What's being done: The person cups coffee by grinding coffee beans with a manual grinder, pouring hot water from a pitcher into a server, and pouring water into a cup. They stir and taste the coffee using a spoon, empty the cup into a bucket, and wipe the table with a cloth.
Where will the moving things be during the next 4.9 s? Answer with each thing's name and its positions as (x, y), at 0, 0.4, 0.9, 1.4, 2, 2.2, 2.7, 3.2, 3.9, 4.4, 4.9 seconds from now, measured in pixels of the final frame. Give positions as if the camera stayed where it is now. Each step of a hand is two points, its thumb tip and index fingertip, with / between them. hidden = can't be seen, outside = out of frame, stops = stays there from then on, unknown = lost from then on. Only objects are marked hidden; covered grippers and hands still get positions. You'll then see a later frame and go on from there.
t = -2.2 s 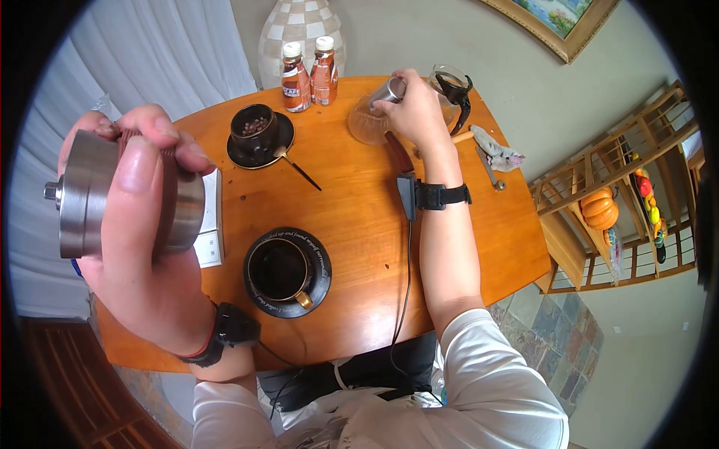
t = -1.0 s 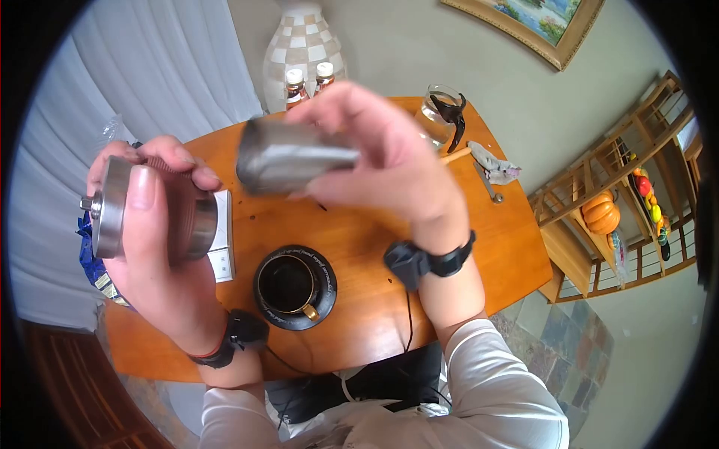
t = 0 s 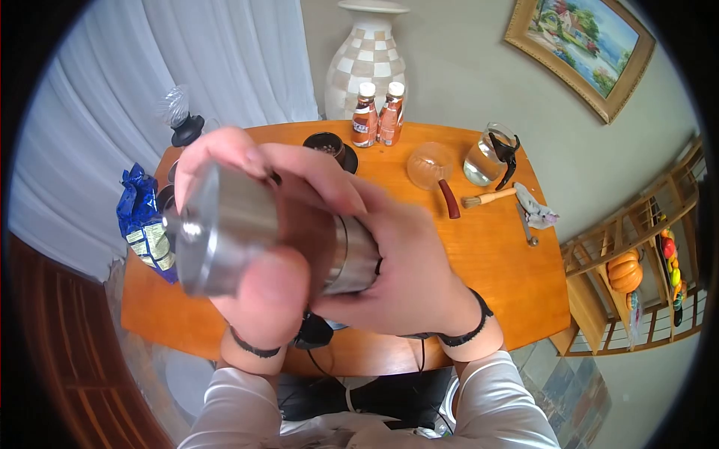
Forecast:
steel grinder body with brown grip: (264, 238) (238, 266) (235, 279) (242, 289) (264, 294) (288, 209) (251, 298) (310, 248) (527, 207) (530, 201) (511, 198)
steel grinder catch cup: (357, 256) (325, 297) (305, 284) (320, 309) (335, 312) (328, 259) (322, 311) (372, 291) (510, 220) (515, 215) (512, 213)
left hand: (248, 260)/(260, 147) (318, 343)/(292, 176) (290, 304)/(275, 231) (297, 351)/(278, 257) (284, 336)/(278, 284) (283, 187)/(298, 133) (321, 339)/(264, 250) (362, 320)/(323, 134) (83, 212)/(112, 146) (83, 211)/(110, 154) (73, 227)/(92, 183)
right hand: (309, 284)/(316, 202) (306, 306)/(309, 242) (307, 302)/(315, 253) (318, 339)/(305, 301) (319, 328)/(316, 296) (316, 316)/(304, 286) (307, 345)/(291, 298) (321, 347)/(301, 246) (505, 208)/(524, 198) (512, 206)/(537, 199) (507, 146)/(522, 161)

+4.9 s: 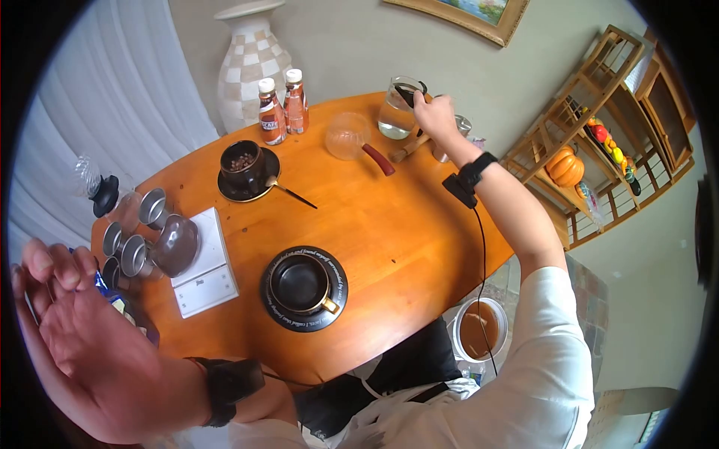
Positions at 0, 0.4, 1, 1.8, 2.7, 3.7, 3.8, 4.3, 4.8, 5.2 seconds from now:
right hand: (415, 93)/(433, 102) (416, 88)/(405, 103) (414, 88)/(405, 104) (409, 83)/(416, 106) (391, 91)/(406, 105) (388, 98)/(408, 103) (387, 98)/(408, 104) (388, 98)/(408, 104) (398, 87)/(406, 104) (408, 87)/(403, 107)

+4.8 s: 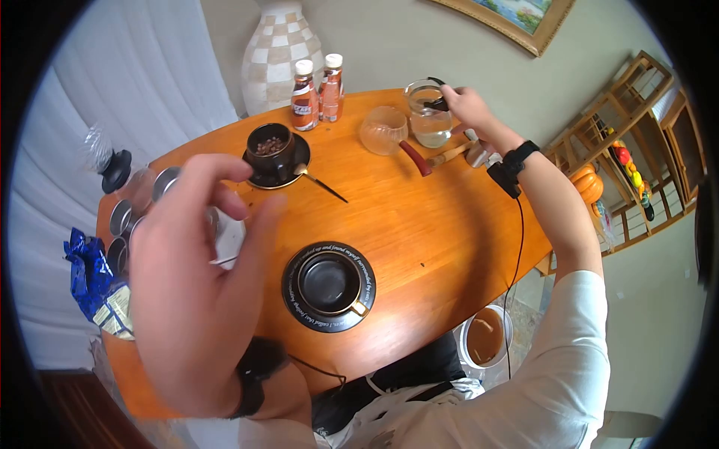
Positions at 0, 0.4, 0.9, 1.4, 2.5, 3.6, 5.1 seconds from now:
ribbed glass server with wooden handle: (383, 131) (383, 131) (383, 131) (383, 131) (372, 98) (325, 172) (298, 252)
left hand: (251, 203)/(238, 180) (255, 204)/(224, 184) (252, 207)/(220, 181) (255, 214)/(224, 191) (232, 220)/(208, 185) (245, 203)/(231, 175) (233, 347)/(233, 357)
right hand: (442, 87)/(445, 104) (450, 87)/(442, 107) (450, 88)/(442, 105) (428, 116)/(442, 126) (392, 119)/(397, 133) (418, 192)/(404, 173) (375, 236)/(354, 226)

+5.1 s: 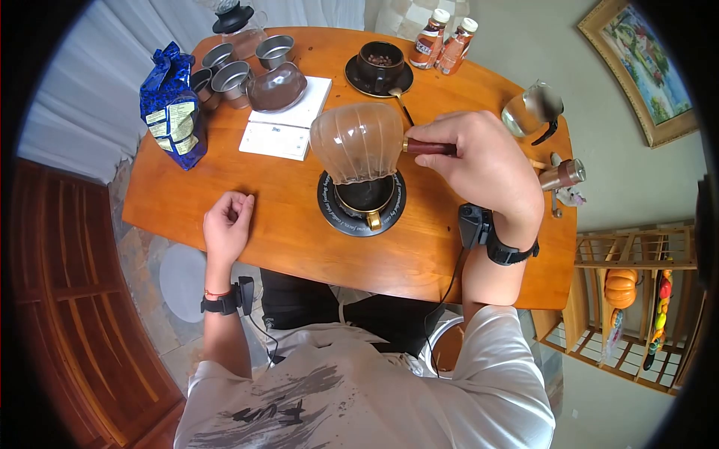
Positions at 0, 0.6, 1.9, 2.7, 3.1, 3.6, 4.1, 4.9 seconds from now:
ribbed glass server with wooden handle: (357, 143) (349, 150) (363, 154) (471, 100) (468, 100) (463, 100) stops
black cup with cat drawings: (364, 193) (364, 193) (364, 193) (364, 193) (364, 185) (365, 176) (420, 11) (404, 13)
gold spoon with black handle: (403, 108) (403, 108) (403, 108) (403, 108) (403, 108) (403, 108) (403, 108) (417, 99)
left hand: (250, 197)/(244, 205) (248, 197)/(244, 207) (234, 143)/(245, 154) (364, 226)/(379, 225) (365, 219)/(380, 228) (339, 183)/(344, 207) (376, 1)/(370, 38) outside/(353, 32)
right hand: (427, 157)/(415, 141) (424, 159)/(411, 136) (434, 156)/(421, 140) (488, 118)/(493, 129) (483, 114)/(487, 127) (481, 116)/(484, 123) (478, 113)/(486, 114) (427, 123)/(433, 125)

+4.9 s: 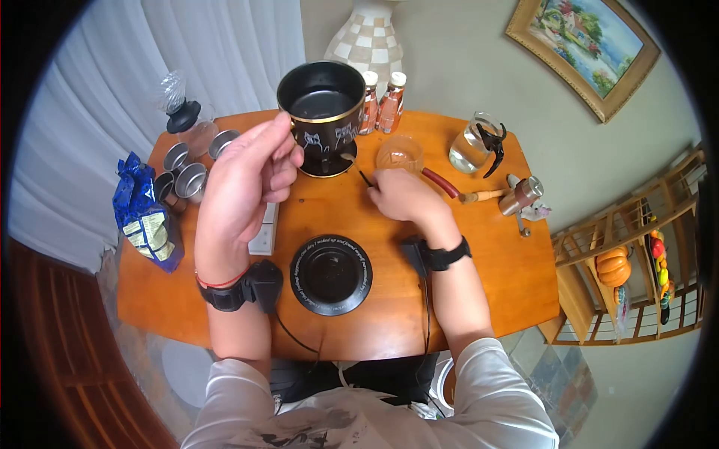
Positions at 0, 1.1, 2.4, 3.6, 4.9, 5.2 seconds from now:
black cup with cat drawings: (322, 107) (374, 145) (375, 150) (374, 146) (378, 154) (382, 154)
gold spoon with black handle: (362, 173) (434, 134) (405, 154) (407, 135) (414, 156) (418, 158)
left hand: (281, 112)/(277, 150) (333, 155)/(327, 181) (342, 165)/(324, 183) (338, 152)/(331, 179) (342, 160)/(327, 185) (344, 159)/(330, 183)
right hand: (376, 194)/(383, 193) (476, 160)/(479, 156) (409, 166)/(408, 152) (419, 163)/(423, 148) (428, 151)/(434, 146) (440, 141)/(433, 144)

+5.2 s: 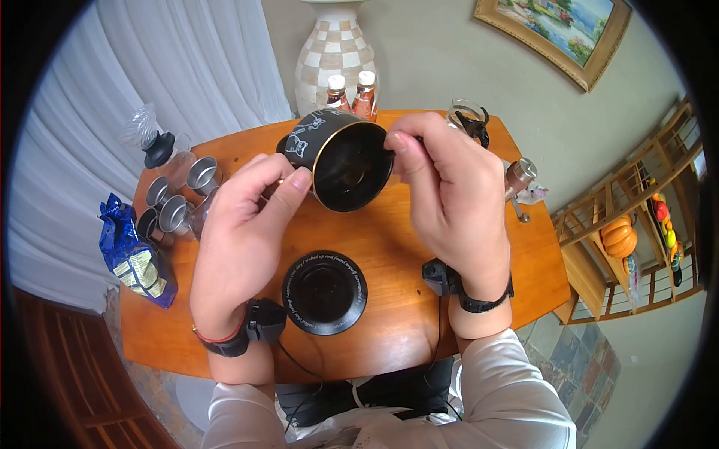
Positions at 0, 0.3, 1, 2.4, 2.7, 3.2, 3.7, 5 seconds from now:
black cup with cat drawings: (342, 161) (341, 163) (342, 167) (339, 169) (337, 169) (337, 167) (333, 167) (348, 193)
gold spoon with black handle: (380, 158) (364, 171) (358, 157) (382, 155) (352, 182) (379, 149) (367, 172) (394, 169)
left hand: (304, 173)/(294, 201) (291, 169)/(296, 204) (296, 173)/(294, 209) (298, 178)/(292, 213) (301, 182)/(292, 208) (299, 176)/(288, 209) (297, 178)/(284, 205) (289, 179)/(295, 224)
right hand: (405, 134)/(398, 139) (396, 150)/(386, 151) (395, 151)/(390, 145) (414, 139)/(407, 136) (374, 169)/(371, 167) (401, 140)/(392, 137) (388, 151)/(374, 160) (412, 148)/(406, 154)

